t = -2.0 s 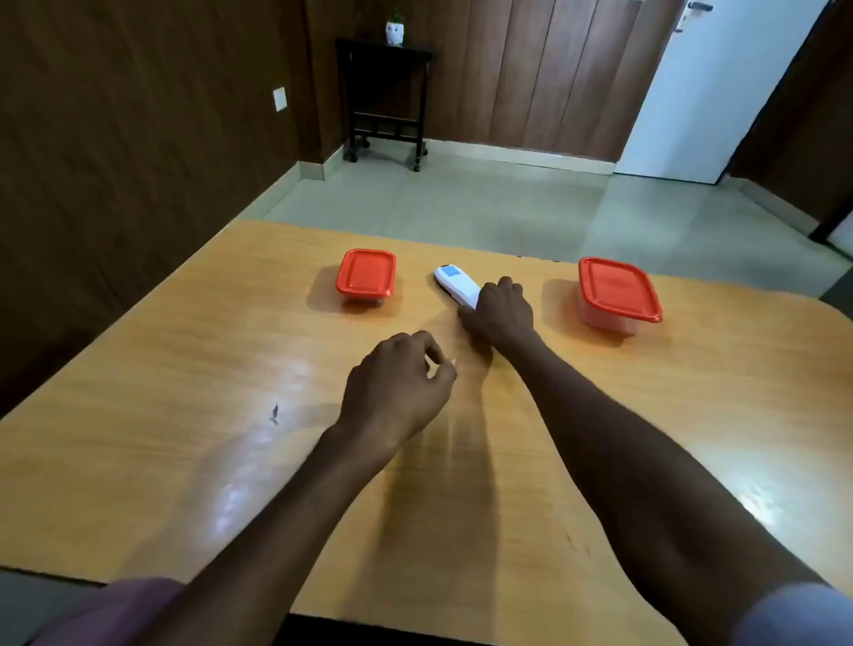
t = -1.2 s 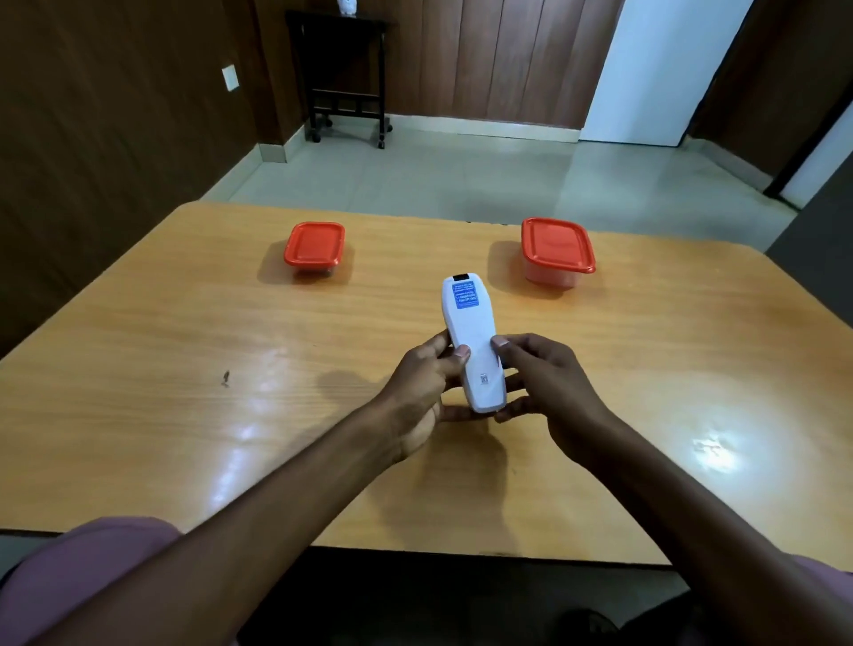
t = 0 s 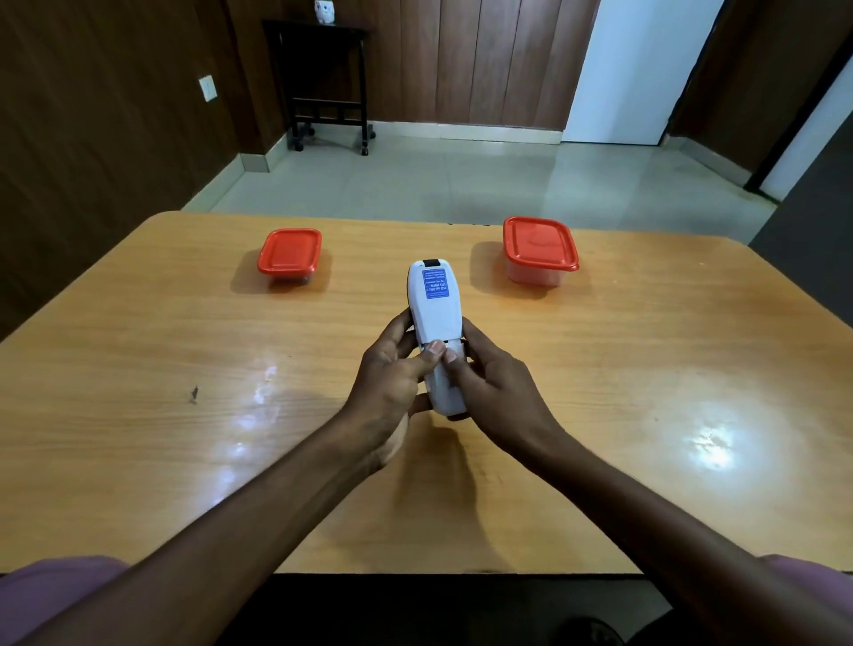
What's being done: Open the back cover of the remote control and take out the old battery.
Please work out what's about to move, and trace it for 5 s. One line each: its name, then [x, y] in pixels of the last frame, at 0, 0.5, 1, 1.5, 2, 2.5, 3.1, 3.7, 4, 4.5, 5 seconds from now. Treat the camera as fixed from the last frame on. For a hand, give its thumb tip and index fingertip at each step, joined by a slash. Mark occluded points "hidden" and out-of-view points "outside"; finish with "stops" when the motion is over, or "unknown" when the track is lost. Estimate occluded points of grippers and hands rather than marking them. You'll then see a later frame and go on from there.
white remote control: [439, 336] [413, 321] [426, 333] [443, 338] [442, 337] [441, 338] [428, 336] [418, 345] [422, 341] [434, 356] [432, 378]
white battery cover: [446, 382] [463, 381] [515, 353] [533, 364] stops
blue battery: hidden [427, 351] [431, 360] [439, 361] [447, 362] [445, 366] [441, 361] hidden hidden hidden hidden
blue battery: hidden [435, 350] [439, 359] hidden hidden hidden hidden [429, 368] [437, 360] [464, 364] [485, 371]
left hand: [441, 344]/[432, 301] [422, 327]/[406, 294] [418, 330]/[413, 308] [433, 338]/[430, 307] [436, 336]/[434, 302] [430, 333]/[428, 303] [420, 332]/[411, 305] [413, 337]/[402, 313] [421, 336]/[409, 309] [431, 344]/[418, 324] [424, 359]/[410, 362]
right hand: [448, 349]/[441, 308] [441, 396]/[454, 337] [502, 350]/[530, 342] [447, 371]/[442, 354] [438, 373]/[445, 352] [455, 359]/[464, 353] [440, 360]/[450, 346] [501, 366]/[490, 369] [438, 373]/[450, 366] [462, 378]/[466, 358] [497, 369]/[503, 383]

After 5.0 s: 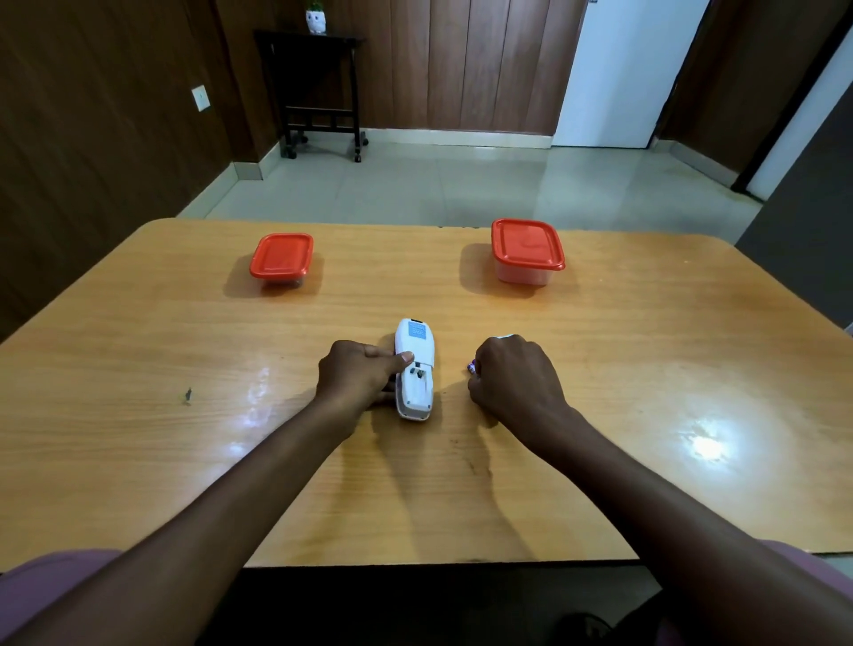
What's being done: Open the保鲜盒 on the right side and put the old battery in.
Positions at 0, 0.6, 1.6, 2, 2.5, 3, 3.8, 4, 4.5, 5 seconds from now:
large clear plastic container: [525, 265] [525, 265] [401, 291] [388, 321] [381, 322] [384, 305] [404, 305] [449, 314] [571, 423] [584, 436]
large red lid: [526, 244] [526, 244] [418, 270] [403, 288] [395, 283] [463, 268] [487, 299] stops
left hand: [414, 358]/[401, 361] [375, 371]/[377, 342] [384, 283]/[404, 303] [363, 266]/[434, 297] [362, 271]/[426, 296] [359, 274]/[397, 287] [384, 278]/[429, 293] [421, 298]/[458, 310] [498, 432]/[510, 398] [460, 388]/[494, 366]
right hand: [485, 366]/[491, 379] [507, 298]/[507, 283] [444, 324]/[436, 300] [432, 355]/[430, 305] [439, 332]/[429, 299] [518, 258]/[511, 230] [491, 298]/[482, 313] [489, 303]/[481, 310] [595, 376]/[583, 361] [511, 348]/[508, 335]

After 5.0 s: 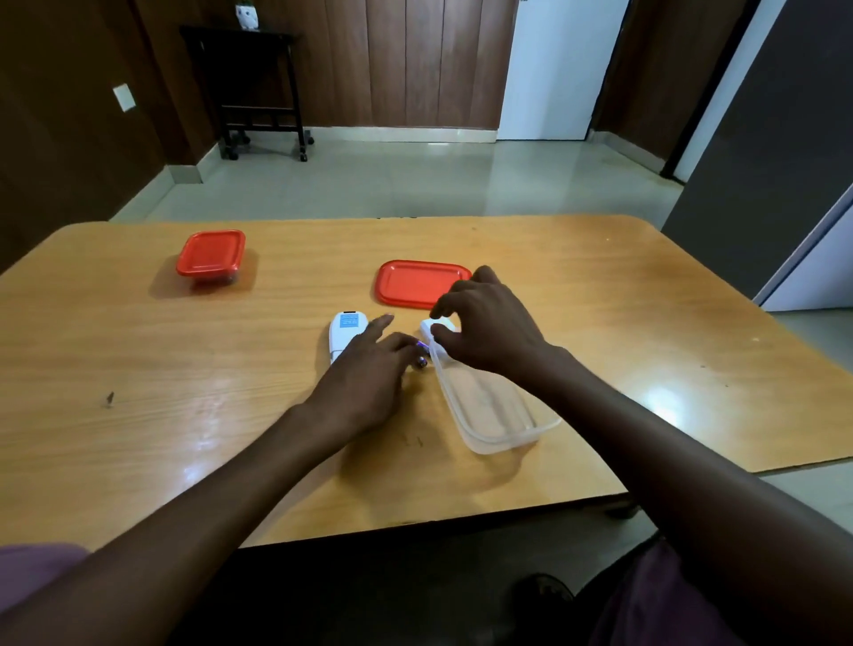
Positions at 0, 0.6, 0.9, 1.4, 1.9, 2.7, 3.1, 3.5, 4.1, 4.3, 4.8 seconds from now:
blue battery: [426, 333] [437, 317] [443, 308] [501, 378] [499, 377] [499, 377] [499, 377] hidden hidden hidden hidden
blue battery: [421, 360] [424, 338] [426, 324] [474, 406] [474, 406] [474, 406] [474, 406] hidden hidden hidden hidden
large clear plastic container: [493, 396] [493, 396] [493, 396] [493, 396] [493, 396] [493, 396] [493, 396] [493, 396] [487, 416] [479, 417] [470, 422]
large red lid: [422, 284] [422, 284] [422, 284] [422, 284] [424, 285] [424, 267] [425, 295] [480, 361] [483, 378] [475, 379] [467, 387]
left hand: [391, 367]/[424, 343] [399, 366]/[410, 363] [423, 333]/[428, 325] [468, 380]/[468, 363] [448, 368]/[434, 361] [438, 356]/[424, 352] [399, 312]/[402, 308] [453, 360]/[444, 360] [453, 383]/[444, 370] [444, 387]/[430, 365] [432, 392]/[430, 371]
right hand: [436, 324]/[434, 312] [414, 339]/[405, 333] [447, 315]/[443, 303] [498, 372]/[487, 363] [474, 300]/[468, 293] [469, 275]/[472, 271] [504, 296]/[494, 312] [522, 342]/[518, 351] [524, 358]/[515, 343] [523, 364]/[509, 358] [504, 350]/[501, 359]

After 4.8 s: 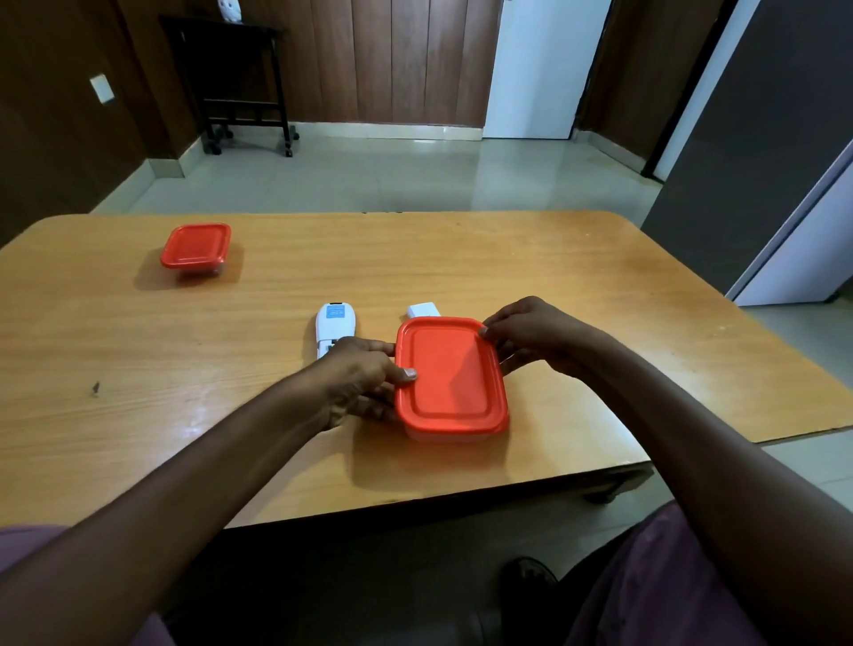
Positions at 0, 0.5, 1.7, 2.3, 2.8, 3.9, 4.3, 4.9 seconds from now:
large clear plastic container: [452, 404] [450, 413] [458, 401] [458, 401] [465, 401] [470, 406] [496, 403] [576, 289]
large red lid: [450, 374] [449, 383] [457, 370] [458, 370] [464, 377] [470, 379] [492, 372] [582, 265]
left hand: [416, 377]/[414, 358] [395, 348]/[391, 351] [422, 382]/[404, 351] [411, 384]/[410, 347] [420, 376]/[394, 367] [416, 366]/[414, 357] [424, 368]/[439, 363] [521, 304]/[520, 288]
right hand: [485, 338]/[483, 346] [470, 340]/[473, 341] [504, 382]/[486, 352] [496, 397]/[486, 319] [516, 349]/[512, 354] [434, 359]/[469, 346] [448, 399]/[484, 357] [545, 287]/[561, 281]

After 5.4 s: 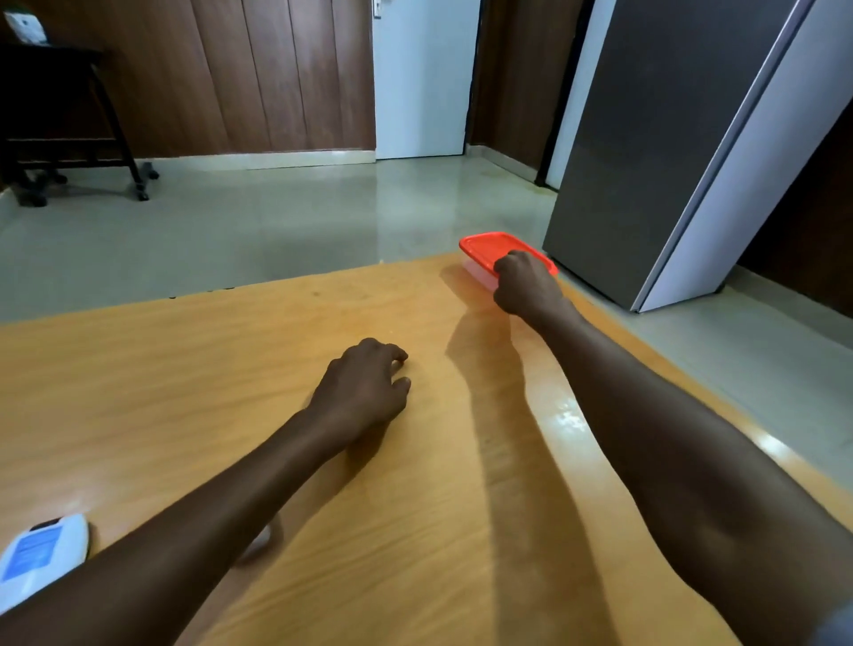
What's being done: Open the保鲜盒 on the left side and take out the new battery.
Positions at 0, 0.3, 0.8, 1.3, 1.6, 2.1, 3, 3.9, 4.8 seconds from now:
small clear plastic container: outside outside outside outside outside outside outside [3, 612] [266, 589]
small red lid: outside outside outside outside outside outside outside [334, 436] [280, 498]
red battery: hidden hidden hidden hidden hidden hidden hidden outside [286, 636]
left hand: [408, 376]/[405, 349] [408, 372]/[403, 348] [129, 466]/[138, 422] outside outside outside outside/[56, 601] outside/[24, 565] outside/[154, 609]
right hand: [513, 286]/[505, 279] [513, 273]/[508, 268] [205, 405]/[221, 369] outside outside outside outside [344, 496]/[347, 442] [300, 578]/[297, 525]

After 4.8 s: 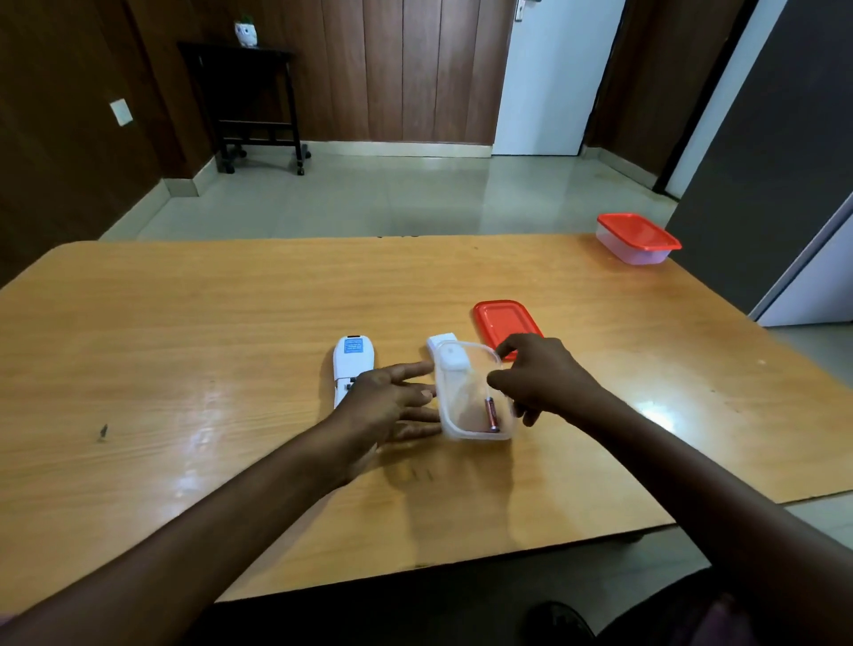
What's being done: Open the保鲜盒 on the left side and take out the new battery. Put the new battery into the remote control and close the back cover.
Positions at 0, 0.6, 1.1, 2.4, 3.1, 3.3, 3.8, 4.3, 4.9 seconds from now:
small clear plastic container: [475, 392] [487, 401] [486, 401] [490, 401] [491, 402] [490, 403] [488, 411] stops
red battery: [489, 413] [510, 428] [511, 420] [505, 401] [494, 404] [492, 402] [442, 376] [384, 397] [390, 396]
red battery: [494, 413] hidden hidden hidden [498, 445] [498, 445] [498, 445] [498, 445] hidden
left hand: [429, 400]/[435, 371] [487, 448]/[465, 382] [487, 446]/[462, 379] [492, 449]/[468, 385] [494, 449]/[469, 385] [492, 448]/[467, 385] [432, 419]/[413, 354] [366, 437]/[352, 362] [366, 436]/[350, 361]
right hand: [504, 381]/[497, 360] [504, 424]/[512, 411] [506, 409]/[497, 400] [503, 413]/[494, 375] [509, 419]/[487, 392] [502, 400]/[495, 392] [456, 383]/[447, 376] [401, 398]/[396, 398] [497, 443]/[487, 423]

